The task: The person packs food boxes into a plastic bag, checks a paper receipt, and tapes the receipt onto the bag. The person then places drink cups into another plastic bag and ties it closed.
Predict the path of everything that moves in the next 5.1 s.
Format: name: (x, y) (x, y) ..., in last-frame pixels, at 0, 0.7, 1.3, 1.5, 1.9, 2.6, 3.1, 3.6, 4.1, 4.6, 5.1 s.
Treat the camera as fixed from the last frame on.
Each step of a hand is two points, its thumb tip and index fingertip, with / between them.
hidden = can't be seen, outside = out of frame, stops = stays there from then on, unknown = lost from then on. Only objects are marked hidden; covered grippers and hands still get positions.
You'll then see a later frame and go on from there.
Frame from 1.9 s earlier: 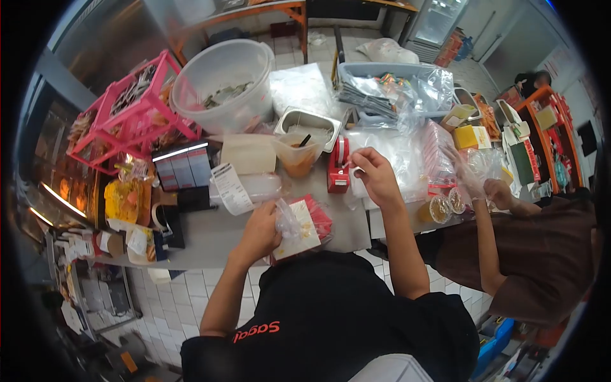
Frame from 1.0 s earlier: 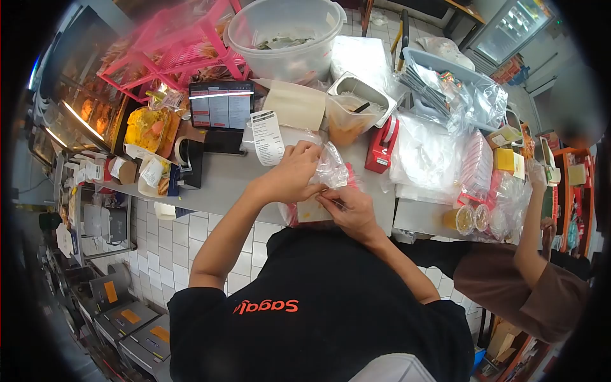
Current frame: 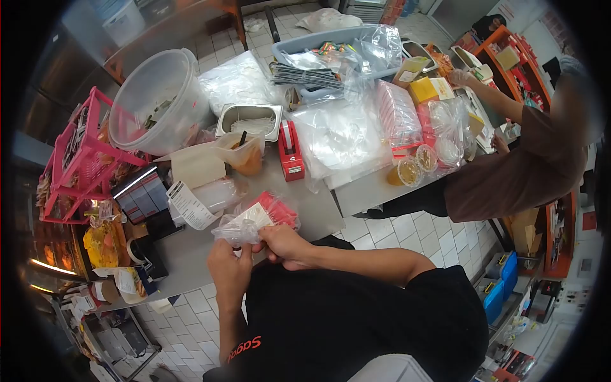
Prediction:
clear bag of red and white food boxes: (264, 219) (258, 218) (254, 223) (253, 224) (253, 223) (263, 226) (263, 229) (259, 226) (248, 232) stops
printed paper receipt: (190, 205) (190, 205) (190, 205) (190, 205) (190, 205) (190, 205) (190, 205) (179, 220) (193, 258) (188, 263) (187, 263)
left hand: (246, 242)/(239, 241) (243, 231)/(236, 228) (241, 237)/(232, 235) (240, 235)/(231, 234) (243, 236)/(233, 235) (233, 236)/(225, 232) (223, 223)/(211, 221) (184, 221)/(180, 216) (197, 265)/(172, 254) (198, 275)/(181, 253) unknown
right hand: (255, 233)/(254, 243) (250, 222)/(253, 223) (252, 230)/(254, 227) (252, 230)/(253, 227) (250, 227)/(250, 224) (260, 237)/(261, 236) (268, 246)/(265, 236) (273, 241)/(259, 218) (229, 238)/(229, 224) (192, 265)/(193, 261) (194, 271)/(195, 267)

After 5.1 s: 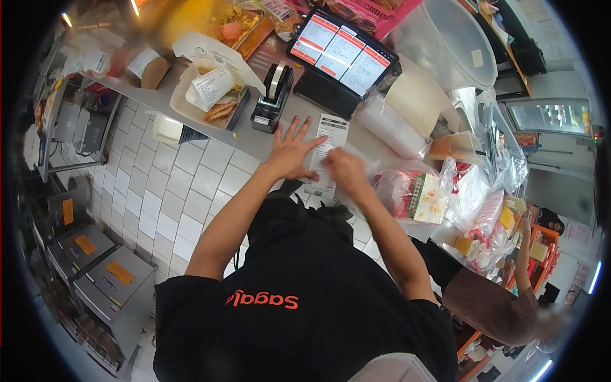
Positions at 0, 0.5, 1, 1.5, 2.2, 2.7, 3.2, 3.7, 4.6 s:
printed paper receipt: (326, 153) (327, 152) (332, 153) (329, 150) (329, 154) (329, 157) (288, 165) (247, 182) (260, 166)
right hand: (324, 165)/(328, 164) (327, 168)/(332, 167) (342, 166)/(346, 166) (322, 177)/(325, 174) (332, 159)/(336, 158) (343, 152)/(354, 146) (298, 160)/(303, 153) (272, 132)/(272, 116) (292, 149)/(290, 150)

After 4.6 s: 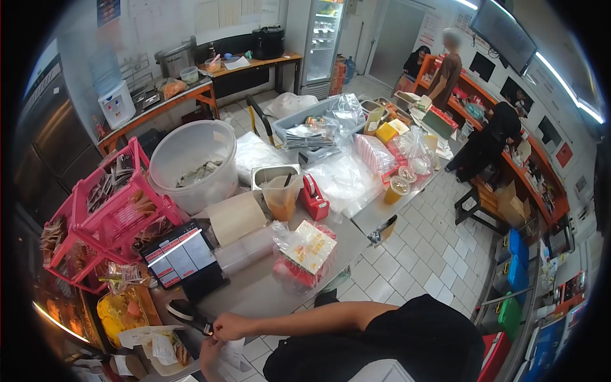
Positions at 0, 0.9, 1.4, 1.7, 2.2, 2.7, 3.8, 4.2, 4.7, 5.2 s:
printed paper receipt: (232, 355) (230, 343) (233, 347) (232, 349) (249, 350) (327, 292) (326, 256) stops
left hand: (225, 339)/(227, 339) (227, 343)/(223, 337) (230, 348)/(230, 339) (224, 348)/(227, 334) (220, 329)/(223, 328) (282, 296)/(283, 292) (247, 318)/(248, 320) (211, 335)/(216, 331) (199, 344)/(204, 347) (344, 288)/(333, 275)
right hand: (219, 336)/(220, 337) (237, 347)/(240, 346) (248, 349)/(253, 350) (250, 349)/(257, 350) (266, 347)/(272, 346) (348, 272)/(351, 270) (280, 324)/(272, 318) (194, 323)/(202, 325) (216, 332)/(224, 336) (331, 330)/(331, 330)

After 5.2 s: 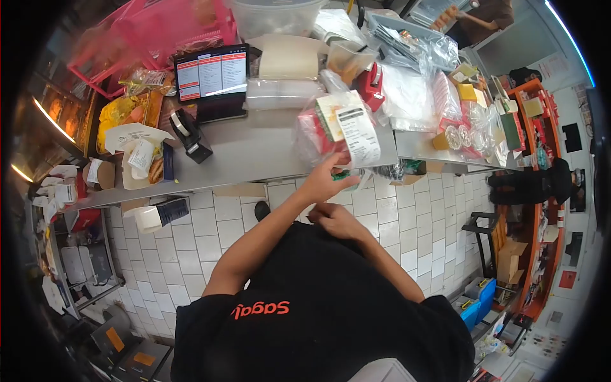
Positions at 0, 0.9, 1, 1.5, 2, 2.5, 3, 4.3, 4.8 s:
clear bag of red and white food boxes: (332, 126) (355, 126) (355, 126) (365, 119) (391, 109) (367, 122) (378, 114) stops
printed paper receipt: (359, 137) (362, 151) (361, 150) (340, 139) (368, 121) (350, 137) stops
clear plastic carrier bag: (408, 95) (408, 95) (408, 95) (408, 95) (408, 95) (406, 95) (398, 96) (463, 94) (432, 89)
left hand: (354, 176)/(351, 157) (353, 160)/(345, 160) (352, 132)/(333, 130) (357, 80)/(344, 91) (352, 55)/(360, 70) (343, 105)/(335, 106) (551, 146)/(547, 147) (448, 81)/(449, 80) (424, 72)/(418, 69)
right hand: (312, 214)/(312, 215) (378, 187)/(378, 200) (377, 187)/(377, 199) (357, 167)/(353, 172) (369, 139)/(367, 124) (410, 94)/(409, 91) (407, 105)/(405, 105) (497, 93)/(492, 91) (473, 100)/(472, 101)

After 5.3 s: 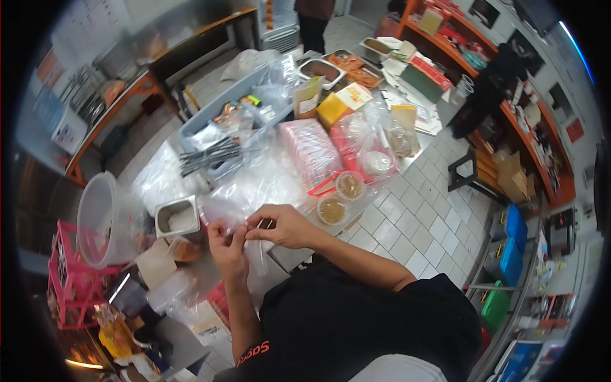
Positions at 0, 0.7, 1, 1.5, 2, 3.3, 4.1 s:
clear plastic carrier bag: (239, 234) (256, 220) (247, 224) (254, 209) (245, 213) (274, 251) (280, 258)
sealed cup of amber drink: (331, 211) (331, 211) (331, 211) (331, 211) (331, 211) hidden (293, 234)
left hand: (243, 227)/(225, 226) (250, 240)/(236, 220) (250, 231)/(236, 219) (203, 239)/(193, 232) (194, 242)/(177, 238) (259, 277)/(238, 266) (272, 266)/(246, 243)
right hand: (250, 235)/(250, 222) (279, 217)/(282, 204) (262, 230)/(263, 225) (317, 191)/(312, 183) (304, 166)/(311, 161) (306, 223)/(293, 208) (309, 243)/(267, 219)

